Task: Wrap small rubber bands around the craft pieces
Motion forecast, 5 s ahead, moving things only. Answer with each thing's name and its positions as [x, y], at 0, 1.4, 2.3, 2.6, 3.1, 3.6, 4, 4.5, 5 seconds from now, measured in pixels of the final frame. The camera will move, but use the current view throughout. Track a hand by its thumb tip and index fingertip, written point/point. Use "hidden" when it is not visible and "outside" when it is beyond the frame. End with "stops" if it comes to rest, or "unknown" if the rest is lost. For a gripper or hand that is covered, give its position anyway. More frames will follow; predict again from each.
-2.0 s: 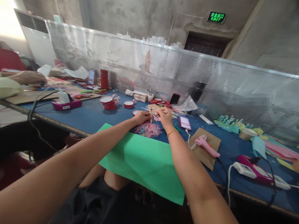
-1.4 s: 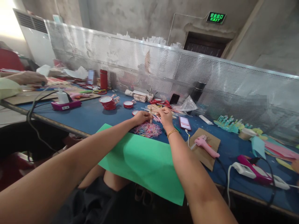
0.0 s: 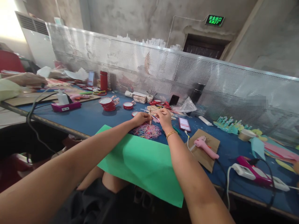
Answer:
left hand: [154, 120]/[151, 121] [154, 119]/[151, 121] [151, 111]/[151, 117] [152, 114]/[150, 119] [150, 117]/[151, 117] stops
right hand: [158, 111]/[158, 114] [159, 110]/[160, 113] [153, 115]/[157, 112] [153, 115]/[156, 112] [153, 114]/[157, 111] [151, 116]/[155, 112] [150, 116]/[154, 113] [150, 117]/[153, 113] [161, 107]/[157, 109]

